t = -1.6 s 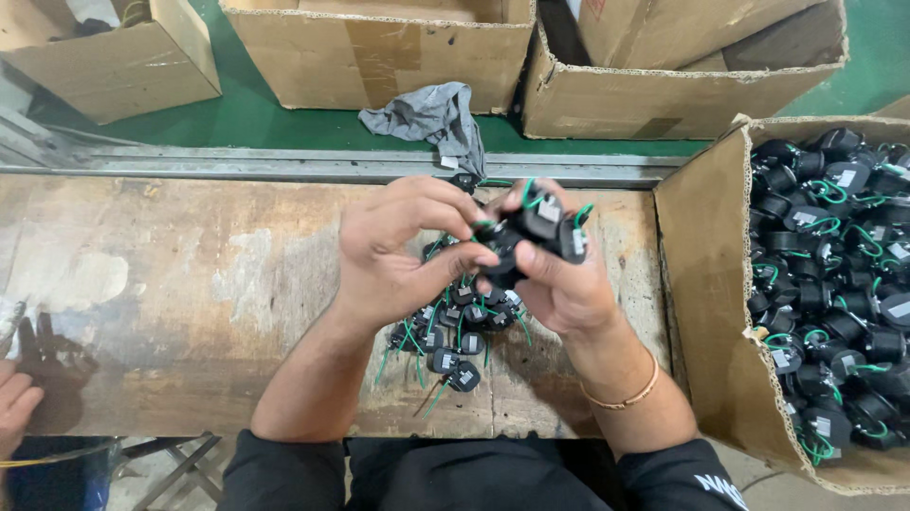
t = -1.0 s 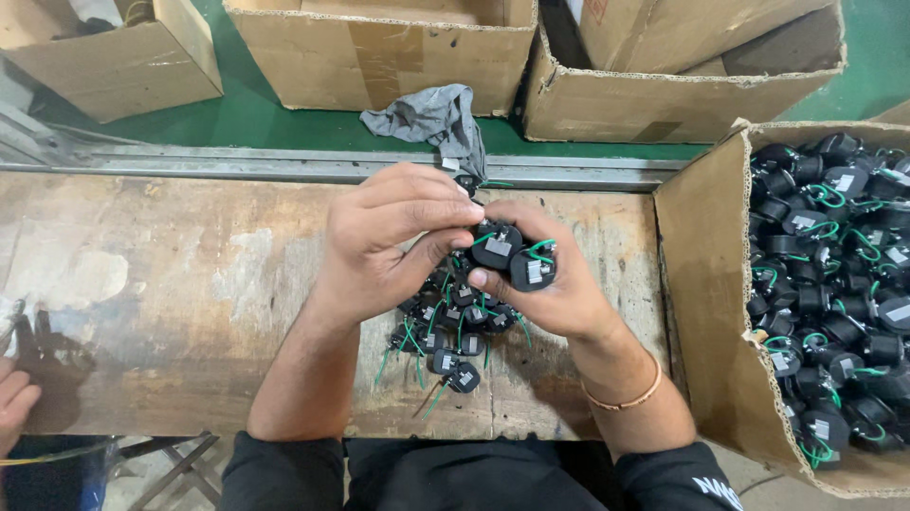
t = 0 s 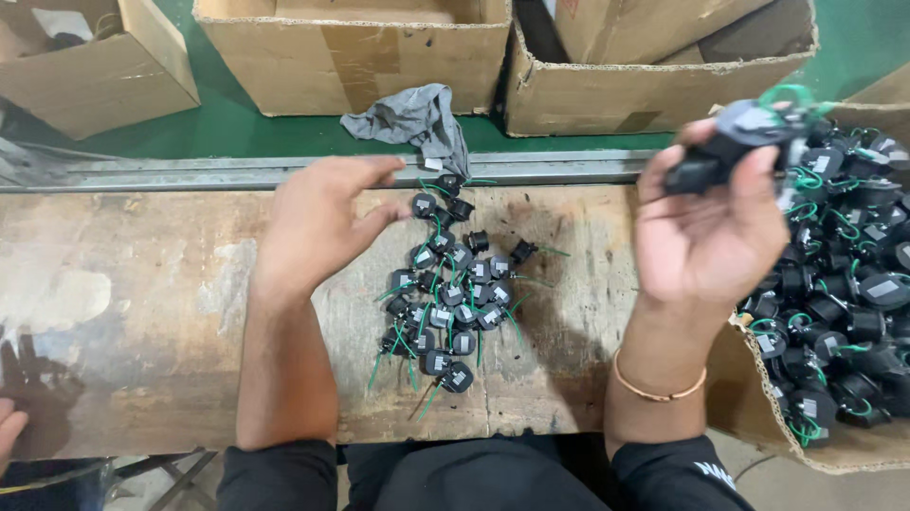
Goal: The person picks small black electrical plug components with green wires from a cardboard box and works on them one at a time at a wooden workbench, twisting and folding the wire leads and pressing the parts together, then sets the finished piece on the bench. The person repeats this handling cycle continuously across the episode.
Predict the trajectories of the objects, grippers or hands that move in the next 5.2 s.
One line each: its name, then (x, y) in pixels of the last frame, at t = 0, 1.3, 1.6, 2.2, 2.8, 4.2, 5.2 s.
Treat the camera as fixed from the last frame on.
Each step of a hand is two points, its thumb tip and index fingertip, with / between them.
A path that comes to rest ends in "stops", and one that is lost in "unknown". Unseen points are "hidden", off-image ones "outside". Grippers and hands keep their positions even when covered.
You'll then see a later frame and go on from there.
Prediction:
black component with green wire: (422, 206) (480, 261) (509, 227) (572, 202) (610, 205) hidden hidden
black component with green wire: hidden hidden hidden hidden hidden (487, 255) (605, 203)
left hand: (406, 221)/(399, 166) (463, 226)/(478, 211) (483, 238)/(486, 219) (478, 206)/(472, 163) (420, 239)/(426, 238) (488, 235)/(464, 220) (356, 224)/(365, 210)
right hand: (771, 167)/(765, 138) (462, 297)/(451, 241) (485, 257)/(489, 208) (540, 221)/(573, 139) (563, 209)/(581, 161) (470, 272)/(490, 225) (569, 206)/(566, 176)

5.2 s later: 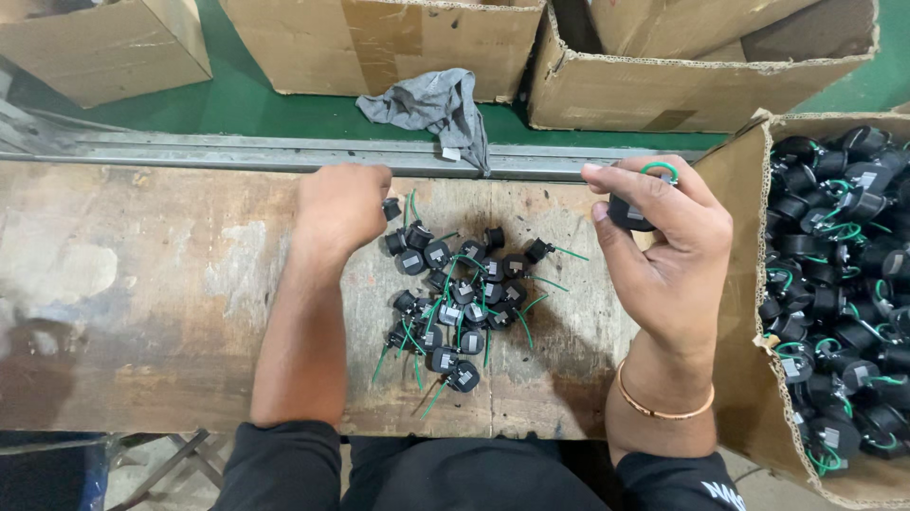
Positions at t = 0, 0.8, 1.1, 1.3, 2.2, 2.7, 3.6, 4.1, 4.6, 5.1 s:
black component with green wire: hidden hidden hidden hidden (518, 248) (585, 245) (562, 243) (530, 264) (521, 274) (652, 262)
black component with green wire: hidden hidden hidden hidden hidden hidden (434, 221) (483, 253) (484, 263) (621, 229)
left hand: (367, 210)/(377, 196) (479, 224)/(474, 212) (483, 235)/(461, 226) (480, 238)/(478, 215) (451, 219)/(434, 189) (411, 210)/(417, 202) (422, 193)/(430, 186) (467, 223)/(478, 208) (505, 250)/(477, 229) (471, 218)/(446, 193)
right hand: (593, 209)/(593, 177) (479, 262)/(477, 206) (471, 274)/(475, 220) (446, 307)/(454, 237) (489, 273)/(500, 232) (516, 256)/(563, 232) (502, 255)/(513, 177) (476, 290)/(470, 236) (473, 288)/(482, 249) (575, 259)/(590, 210)

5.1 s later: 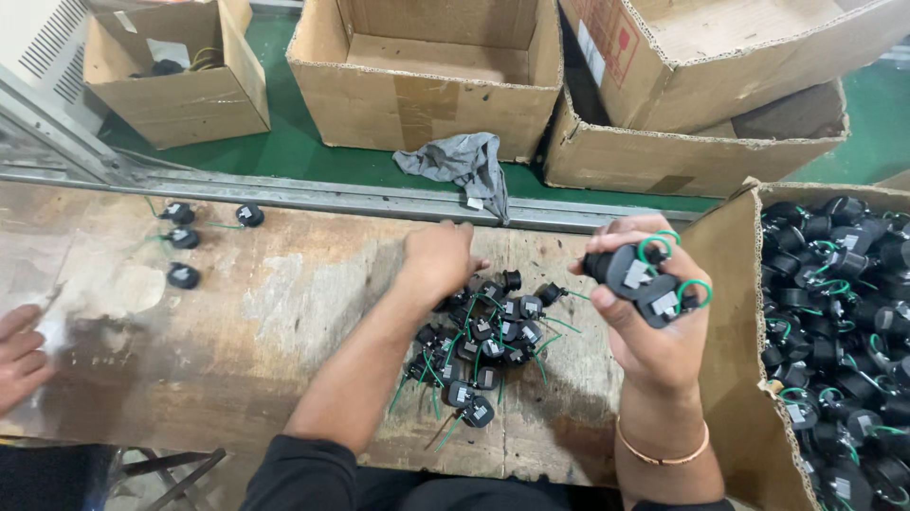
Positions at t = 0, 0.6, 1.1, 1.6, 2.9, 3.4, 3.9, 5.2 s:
black component with green wire: (658, 301) (677, 279) (564, 296) (564, 308) hidden hidden hidden hidden
black component with green wire: (630, 271) (660, 241) (536, 264) (539, 278) hidden hidden hidden hidden
black component with green wire: hidden (471, 249) (496, 292) (496, 314) hidden hidden hidden hidden
black component with green wire: hidden hidden hidden hidden hidden (483, 296) (525, 298) (621, 281)
left hand: (487, 265)/(464, 240) (478, 243)/(483, 228) (500, 255)/(497, 240) (516, 286)/(484, 270) (463, 299)/(489, 290) (460, 295)/(468, 297) (516, 282)/(525, 269) (451, 305)/(433, 270)
right hand: (589, 296)/(602, 253) (634, 264)/(637, 218) (527, 308)/(509, 256) (523, 317)/(511, 265) outside (772, 270)/(838, 233) (524, 324)/(512, 241) (577, 277)/(590, 253)

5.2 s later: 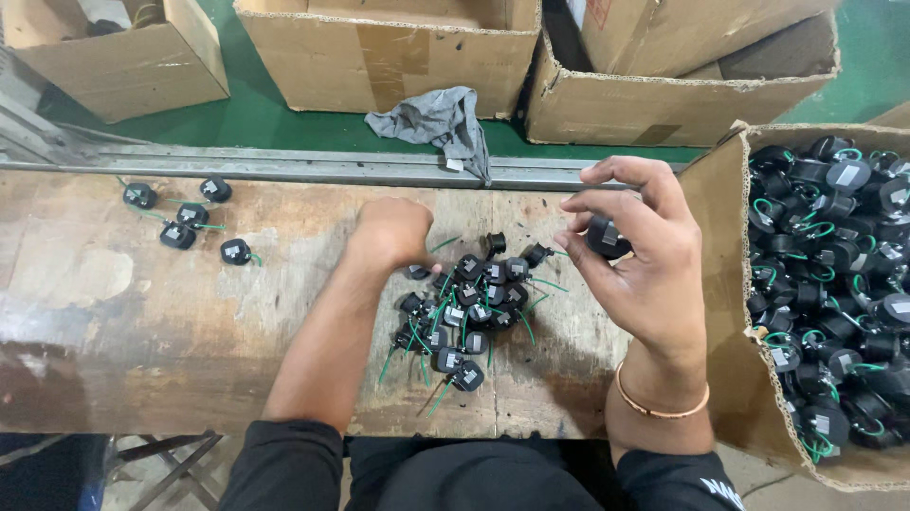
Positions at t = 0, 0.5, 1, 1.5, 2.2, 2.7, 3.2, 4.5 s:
black component with green wire: (418, 270) (413, 261) (523, 257) (540, 252) (690, 217) (644, 204) hidden hidden
black component with green wire: hidden hidden hidden hidden hidden (512, 220) (541, 250) (667, 234)
left hand: (437, 273)/(417, 238) (418, 250)/(421, 242) (503, 241)/(522, 227) (535, 253)/(513, 242) (529, 290)/(552, 266) (503, 216)/(518, 207) (532, 261)/(532, 237) (487, 323)/(503, 276)
right hand: (562, 235)/(574, 209) (562, 236)/(575, 202) (510, 291)/(497, 213) (522, 261)/(545, 233) (644, 219)/(679, 167) (584, 252)/(607, 168) (516, 280)/(521, 221) (614, 256)/(658, 208)

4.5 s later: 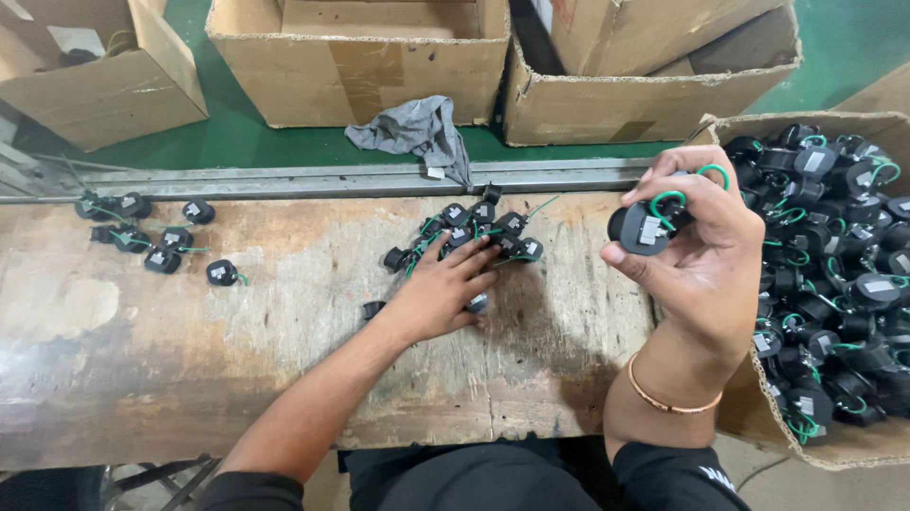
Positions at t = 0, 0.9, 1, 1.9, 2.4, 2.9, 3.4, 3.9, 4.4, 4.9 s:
black component with green wire: (644, 230) (642, 247) (603, 260) (554, 282) (791, 215) hidden hidden hidden hidden hidden
black component with green wire: hidden (427, 269) (476, 263) (516, 259) hidden hidden hidden hidden hidden hidden
black component with green wire: hidden hidden hidden hidden hidden hidden (387, 236) (479, 252) (499, 255) (612, 244)
cluster of black components with green wires: (142, 231) (142, 231) (142, 231) (142, 231) (142, 231) (142, 231) (142, 231) (142, 231) (142, 231) (162, 244)
left hand: (479, 326)/(493, 279) (420, 267)/(418, 256) (465, 261)/(463, 246) (527, 265)/(487, 247) (415, 261)/(418, 214) (390, 276)/(398, 248) (368, 231)/(397, 225) (468, 231)/(490, 213) (524, 249)/(481, 235) (156, 143)/(107, 131)
right hand: (594, 255)/(633, 205) (580, 254)/(586, 180) (544, 274)/(541, 192) (495, 284)/(511, 240) (717, 201)/(763, 181) (770, 196)/(805, 161) (606, 211)/(628, 153) (469, 280)/(467, 225) (492, 265)/(492, 225) (570, 257)/(604, 219)

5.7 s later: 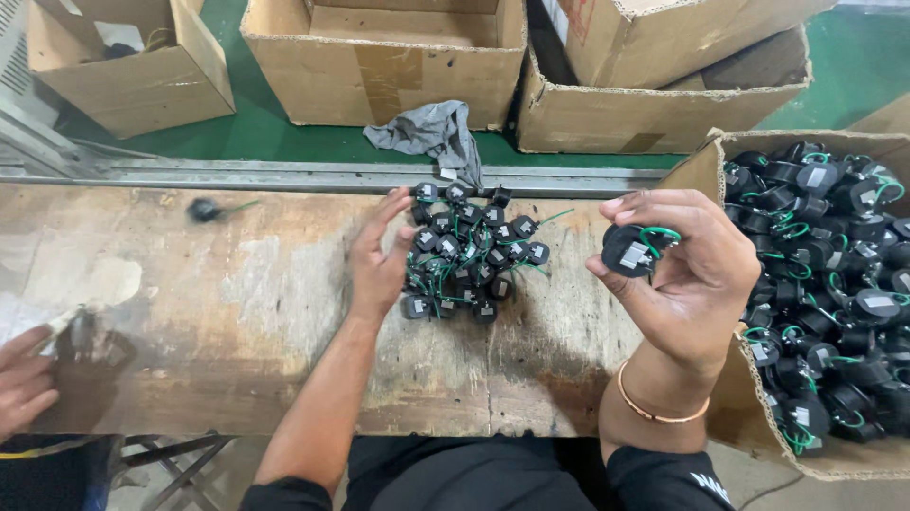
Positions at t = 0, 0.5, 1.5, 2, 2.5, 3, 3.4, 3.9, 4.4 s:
black component with green wire: hidden hidden (504, 249) (515, 270) (637, 218) hidden hidden hidden hidden
black component with green wire: hidden hidden hidden hidden (425, 214) (491, 272) (509, 246) (502, 248) (509, 254)
left hand: (407, 228)/(404, 204) (370, 309)/(394, 284) (500, 236)/(499, 215) (498, 252)/(467, 227) (429, 195)/(431, 191) (495, 226)/(478, 210) (491, 247)/(482, 219) (504, 229)/(508, 205) (437, 191)/(437, 160)
right hand: (586, 261)/(626, 223) (591, 244)/(609, 202) (491, 276)/(489, 224) (499, 274)/(517, 237) (589, 227)/(652, 145) (483, 300)/(466, 236) (497, 274)/(490, 238) (488, 274)/(486, 236) (493, 288)/(490, 237)

